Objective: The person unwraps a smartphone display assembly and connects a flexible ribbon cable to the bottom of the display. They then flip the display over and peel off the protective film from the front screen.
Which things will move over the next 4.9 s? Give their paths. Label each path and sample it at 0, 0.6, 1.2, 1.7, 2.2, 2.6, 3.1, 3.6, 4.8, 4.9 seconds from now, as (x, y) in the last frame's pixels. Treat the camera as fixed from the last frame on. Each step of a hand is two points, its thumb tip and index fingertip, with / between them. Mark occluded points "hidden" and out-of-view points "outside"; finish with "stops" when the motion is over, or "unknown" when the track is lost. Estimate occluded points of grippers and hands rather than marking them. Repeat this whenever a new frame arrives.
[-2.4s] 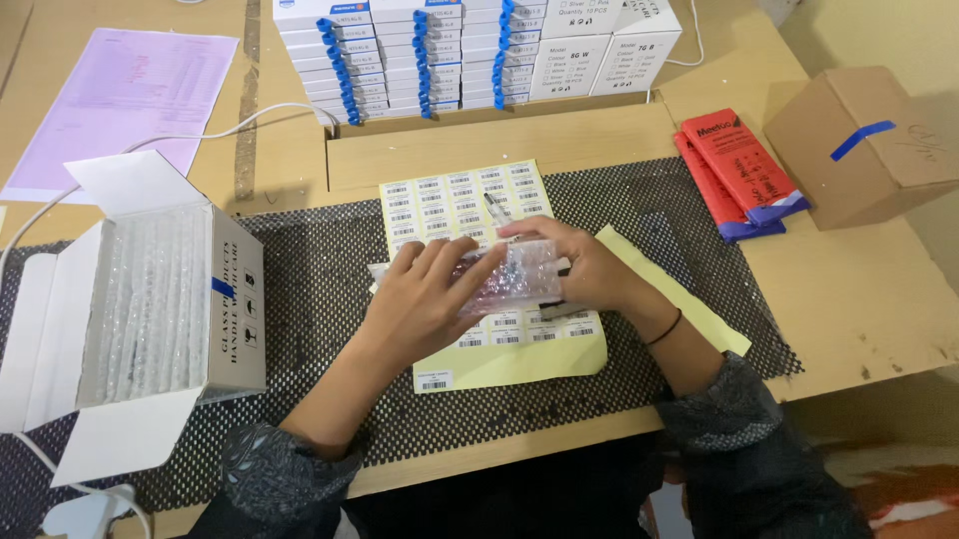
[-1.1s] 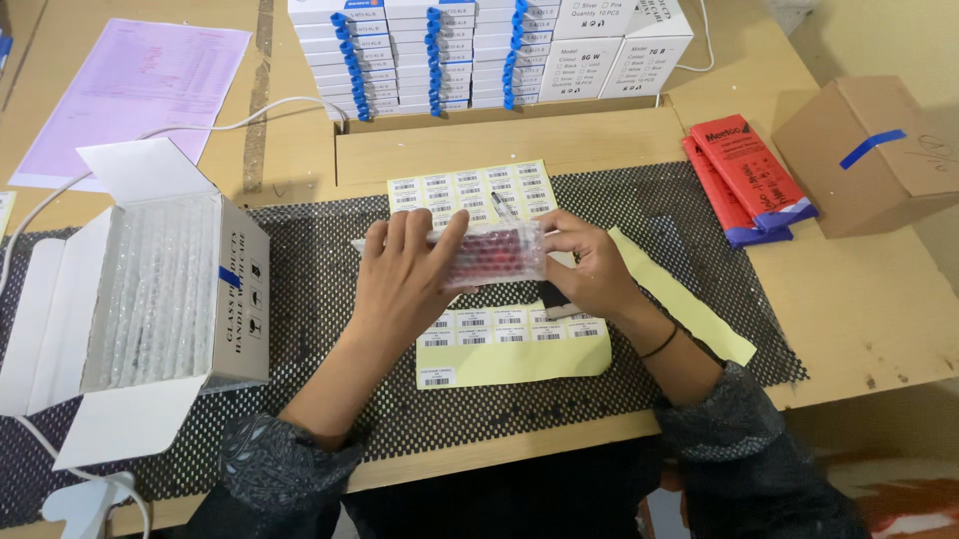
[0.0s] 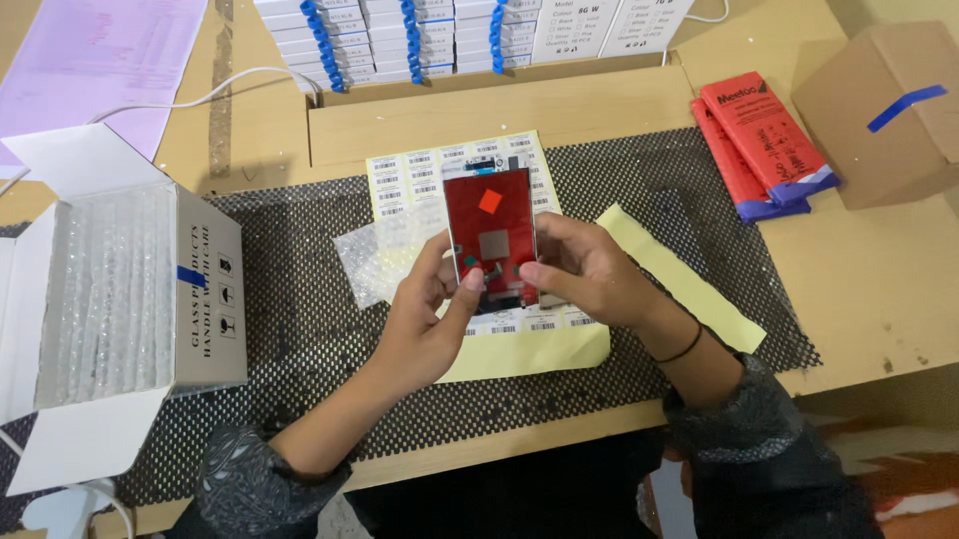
white smartphone display with red backing: (491, 235) (519, 211) (514, 205) (496, 211) (468, 227) (467, 224) (465, 220) (459, 224) (446, 214) (446, 210)
left hand: (474, 281)/(479, 229) (470, 273)/(469, 253) (494, 288)/(464, 233) (499, 295)/(476, 277) (477, 285)/(445, 235) (475, 284)/(459, 244) (475, 279)/(457, 240) (475, 284)/(459, 248) (477, 280)/(464, 247) (496, 292)/(470, 248)
right hand: (515, 267)/(495, 246) (538, 254)/(522, 217) (539, 256)/(516, 209) (530, 249)/(511, 194) (493, 270)/(503, 207) (493, 269)/(496, 263) (491, 265)/(496, 263) (494, 262)/(500, 266) (496, 283)/(496, 276) (500, 287)/(500, 287)

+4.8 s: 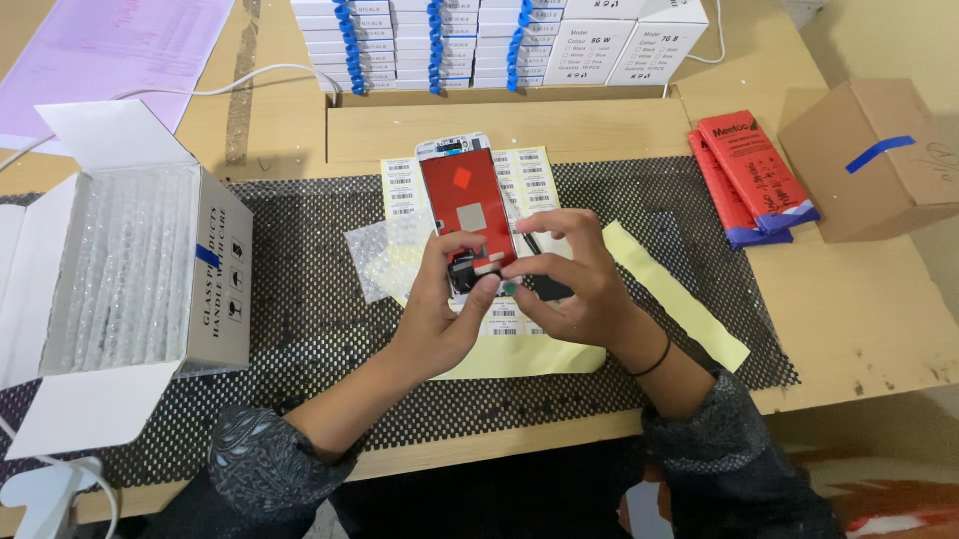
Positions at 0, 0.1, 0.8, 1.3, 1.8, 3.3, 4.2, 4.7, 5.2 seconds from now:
white smartphone display with red backing: (468, 213) (468, 209) (499, 222) (518, 252) (530, 238) (524, 220) (516, 219) (520, 219) (524, 214)
left hand: (492, 278)/(482, 245) (509, 290)/(488, 246) (508, 312)/(502, 259) (511, 347)/(494, 263) (512, 328)/(511, 285) (504, 301)/(507, 266) (498, 300)/(492, 269) (495, 300)/(493, 266) (493, 295)/(495, 259)
right hand: (509, 281)/(510, 274) (513, 285)/(513, 285) (532, 270)/(511, 250) (544, 293)/(547, 283) (542, 287)/(542, 265) (538, 286)/(530, 234) (515, 282)/(520, 246) (519, 283)/(521, 238) (524, 282)/(525, 237)

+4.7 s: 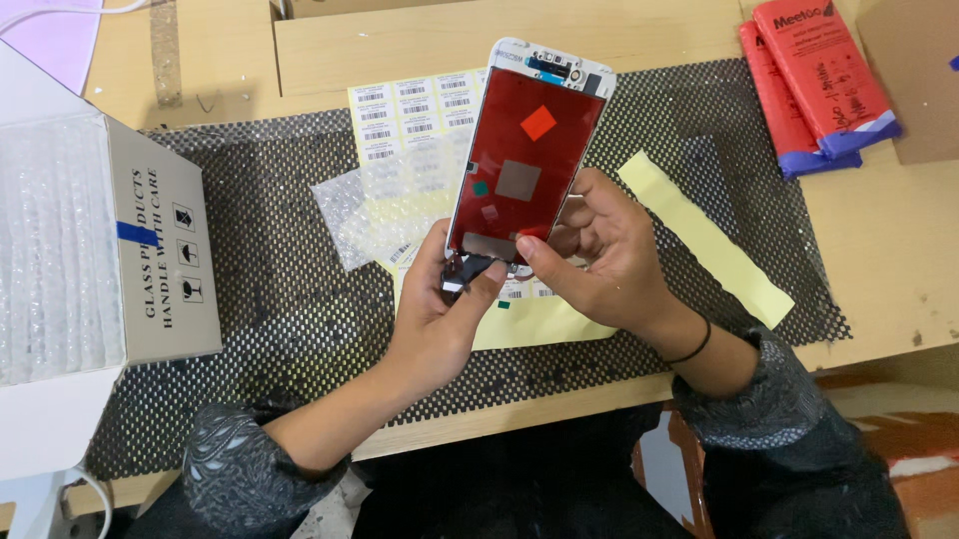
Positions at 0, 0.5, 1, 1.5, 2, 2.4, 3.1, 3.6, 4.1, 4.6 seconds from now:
white smartphone display with red backing: (524, 162) (530, 156) (531, 155) (530, 155) (529, 159) (555, 180) (560, 188) (556, 185) (554, 187) (559, 193)
left hand: (496, 267)/(493, 224) (493, 263)/(494, 215) (487, 258)/(489, 204) (475, 260)/(487, 210) (488, 265)/(486, 214) (518, 301)/(518, 240) (486, 302)/(512, 300) (485, 297)/(514, 291) stops
right hand: (525, 247)/(527, 187) (531, 247)/(531, 186) (533, 247)/(535, 185) (537, 250)/(537, 190) (531, 257)/(537, 181) (554, 277)/(560, 198) (560, 290)/(574, 231) (556, 286)/(565, 230) (554, 287)/(567, 233) (554, 293)/(577, 241)

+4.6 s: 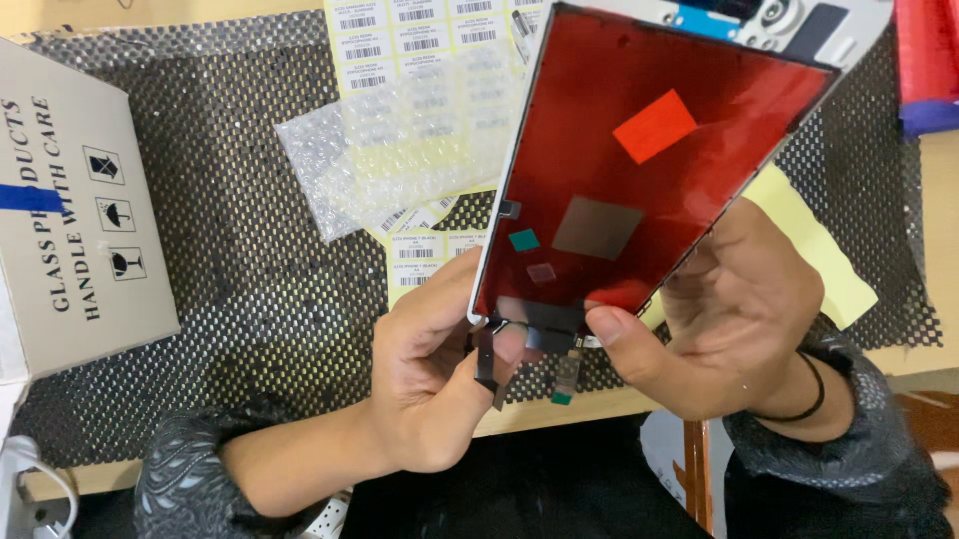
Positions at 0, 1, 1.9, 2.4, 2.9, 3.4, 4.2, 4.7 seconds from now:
white smartphone display with red backing: (632, 168) (636, 151) (654, 148) (668, 151) (670, 161) (676, 181) (626, 176) (690, 159)
left hand: (511, 333)/(550, 325) (533, 332)/(525, 291) (570, 339)/(566, 292) (558, 327)/(576, 299) (554, 334)/(572, 286) (559, 320)/(573, 309) (558, 299)/(537, 268) (584, 332)/(545, 253)
right hand: (602, 305)/(645, 236) (612, 288)/(637, 223) (561, 288)/(650, 123) (569, 288)/(668, 121) (562, 290)/(586, 228) (561, 293)/(582, 258) (527, 265)/(527, 242) (558, 260)/(561, 245)

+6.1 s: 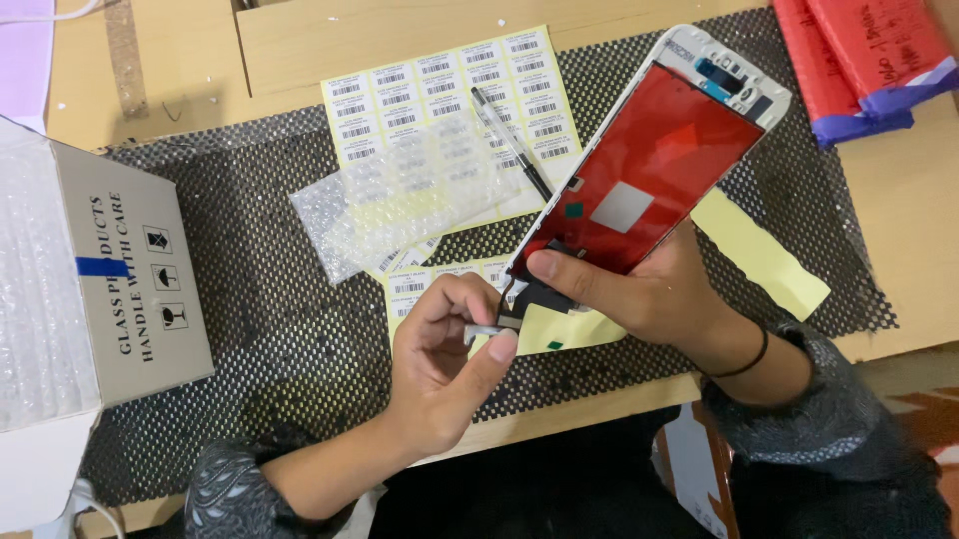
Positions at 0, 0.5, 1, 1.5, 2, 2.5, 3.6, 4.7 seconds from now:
left hand: (506, 339)/(486, 332) (498, 327)/(474, 303) (494, 321)/(438, 300) (497, 319)/(437, 299) (494, 323)/(442, 300) (495, 327)/(449, 300) (493, 324)/(451, 303) (483, 312)/(454, 290)

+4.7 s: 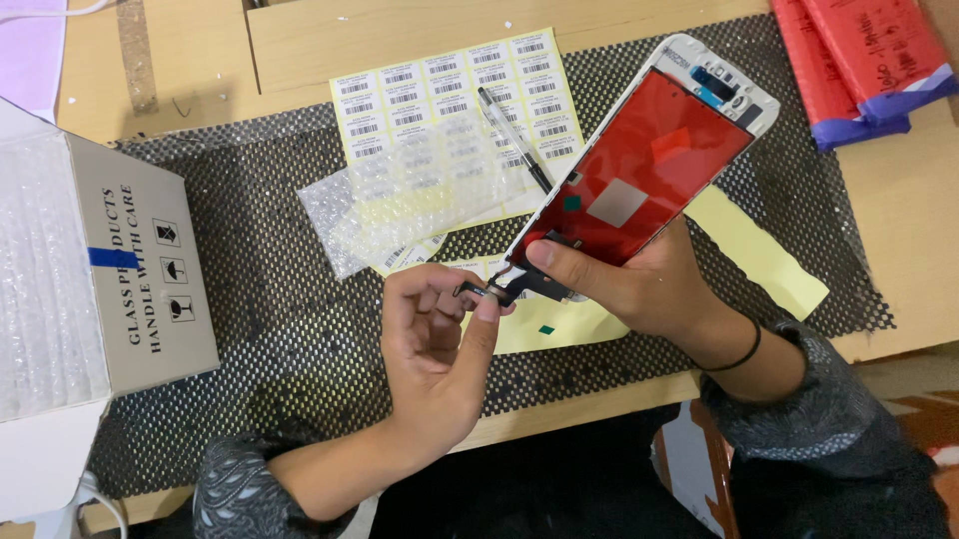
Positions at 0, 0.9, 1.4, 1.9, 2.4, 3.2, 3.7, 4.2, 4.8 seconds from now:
white smartphone display with red backing: (640, 168) (643, 163) (620, 177) (618, 194) (596, 199) (592, 190) (610, 181) (597, 182) (510, 193)
left hand: (490, 305)/(462, 283) (493, 320)/(443, 252) (498, 302)/(503, 292) (517, 312)/(495, 301) (510, 305)/(482, 297) (521, 307)/(482, 294) (540, 323)/(497, 291) (514, 314)/(477, 259) (469, 282)/(458, 261)
right hand: (534, 250)/(549, 235) (537, 245)/(559, 243) (524, 263)/(536, 254) (519, 275)/(537, 279) (506, 277)/(517, 269) (514, 273)/(515, 228) (519, 263)/(526, 248) (518, 278)/(532, 251) (547, 282)/(504, 255)

